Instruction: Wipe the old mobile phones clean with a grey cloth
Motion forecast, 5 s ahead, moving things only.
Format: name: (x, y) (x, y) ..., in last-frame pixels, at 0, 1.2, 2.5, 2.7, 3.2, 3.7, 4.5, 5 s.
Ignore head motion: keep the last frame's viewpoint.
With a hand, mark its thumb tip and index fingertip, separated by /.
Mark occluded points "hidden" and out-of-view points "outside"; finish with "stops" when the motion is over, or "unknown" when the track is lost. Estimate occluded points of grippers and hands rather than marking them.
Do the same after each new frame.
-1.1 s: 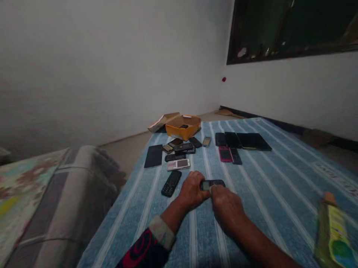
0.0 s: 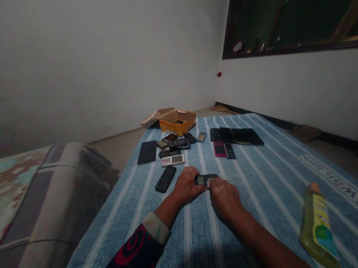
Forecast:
grey cloth: (209, 182) (212, 179) (217, 176) (218, 171) (218, 171) (219, 176) stops
right hand: (216, 186)/(213, 187) (215, 187)/(212, 189) (213, 185)/(210, 187) (214, 180)/(209, 179) (216, 182)/(212, 182) (217, 188)/(213, 187) stops

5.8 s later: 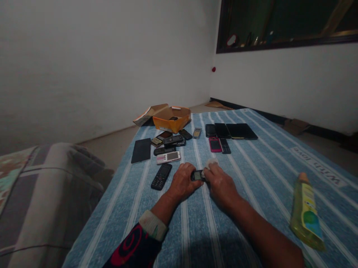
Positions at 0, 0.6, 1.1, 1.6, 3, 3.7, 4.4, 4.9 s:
grey cloth: (210, 163) (205, 165) (208, 166) (212, 164) (200, 164) (201, 164) (212, 169) (209, 169)
left hand: (199, 180)/(196, 176) (199, 182)/(198, 173) (198, 182)/(196, 173) (197, 183)/(196, 175) (193, 178)/(193, 176) (192, 178)/(194, 176) (197, 182)/(200, 172) (199, 178)/(202, 173)
right hand: (210, 177)/(203, 172) (206, 180)/(200, 175) (207, 181)/(203, 179) (209, 179)/(207, 179) (197, 175)/(195, 177) (195, 175)/(193, 178) (218, 171)/(209, 170) (214, 170)/(204, 165)

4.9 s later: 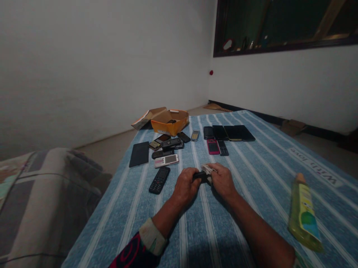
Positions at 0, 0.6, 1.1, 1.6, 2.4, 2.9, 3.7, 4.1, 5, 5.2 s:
black keypad phone with grey screen: (200, 176) (199, 167) (198, 170) (199, 171) (198, 169) (195, 169) (193, 175) (191, 177) (201, 168) (203, 168)
grey cloth: (208, 171) (209, 170) (207, 159) (205, 159) (204, 168) (202, 167) (206, 163) (204, 163) (190, 170) (186, 175)
left hand: (198, 181)/(200, 176) (200, 173)/(198, 171) (201, 173)/(205, 172) (200, 172)/(202, 175) (200, 172)/(201, 173) (197, 174)/(197, 175) (192, 180)/(191, 180) (187, 181)/(187, 179) (183, 182)/(186, 186) (184, 183)/(186, 186)
right hand: (212, 172)/(202, 167) (213, 169)/(204, 160) (208, 171)/(199, 162) (206, 171)/(198, 163) (210, 172)/(200, 161) (209, 175)/(198, 164) (209, 174)/(200, 167) (204, 175)/(197, 169) (187, 185)/(181, 177) (189, 181)/(183, 178)

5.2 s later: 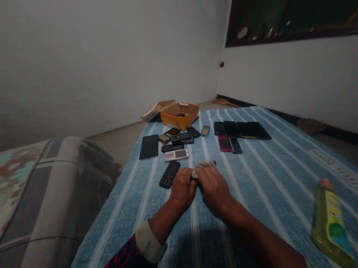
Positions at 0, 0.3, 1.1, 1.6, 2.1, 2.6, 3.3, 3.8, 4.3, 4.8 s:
black keypad phone with grey screen: (214, 164) (198, 177) (210, 165) (209, 164) (208, 164) (206, 167) (205, 167) (204, 169) stops
grey cloth: (198, 170) (203, 168) (197, 175) (196, 174) (200, 173) (201, 173) (202, 174) (217, 167) (202, 171) (217, 163)
right hand: (201, 177)/(195, 173) (205, 174)/(201, 174) (202, 175)/(200, 179) (203, 174)/(201, 179) (205, 172)/(203, 177) (207, 171)/(204, 175) (207, 172)/(203, 174) (217, 164)/(212, 166) (208, 172)/(202, 170) (219, 164)/(213, 164)

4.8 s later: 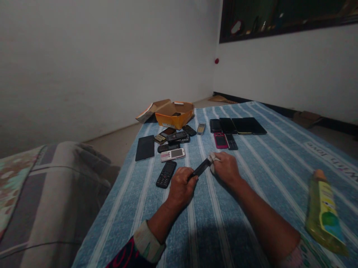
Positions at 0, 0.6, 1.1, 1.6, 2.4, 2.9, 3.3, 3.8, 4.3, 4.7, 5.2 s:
black keypad phone with grey screen: (200, 168) (199, 166) (193, 162) (192, 167) (193, 167) (193, 168) (192, 172) (191, 176) (192, 171) (194, 183) (192, 169)
grey cloth: (213, 161) (209, 161) (187, 172) (203, 155) (190, 164) (200, 158) (187, 169) (189, 167) (195, 164) (190, 165) (196, 161)
right hand: (215, 161)/(209, 162) (212, 158)/(205, 160) (193, 174)/(188, 175) (212, 158)/(204, 157) (191, 172)/(188, 175) (207, 164)/(198, 165) (195, 177)/(186, 177) (194, 171)/(184, 170) (199, 167)/(194, 172) (192, 173)/(188, 176) (199, 167)/(192, 167)

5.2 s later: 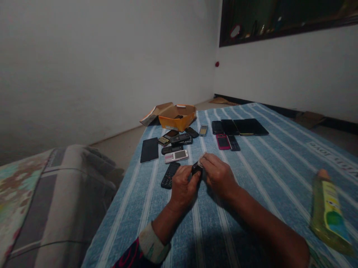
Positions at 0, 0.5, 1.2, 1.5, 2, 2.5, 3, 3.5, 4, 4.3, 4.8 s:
black keypad phone with grey screen: (196, 169) (197, 168) (200, 167) (199, 170) (198, 170) (197, 170) (196, 170) (197, 167) (198, 167) (198, 167) (199, 162)
grey cloth: (200, 162) (205, 161) (214, 160) (206, 160) (197, 167) (195, 167) (200, 162) (204, 160) (205, 162) (204, 164) (209, 161)
left hand: (197, 172)/(199, 174) (198, 172)/(199, 175) (201, 170)/(203, 172) (201, 172)/(203, 175) (195, 174)/(199, 177) (196, 176)/(199, 179) (197, 172)/(201, 174) (197, 170)/(199, 174) (199, 170)/(201, 173) (199, 170)/(202, 173) (201, 166)/(203, 162)
right hand: (203, 167)/(196, 167) (210, 164)/(201, 166) (210, 151)/(212, 146) (209, 158)/(202, 153) (203, 173)/(189, 170) (198, 173)/(192, 171) (202, 170)/(195, 166) (208, 164)/(198, 162) (205, 164)/(198, 161) (206, 165)/(197, 165) (210, 165)/(199, 162)

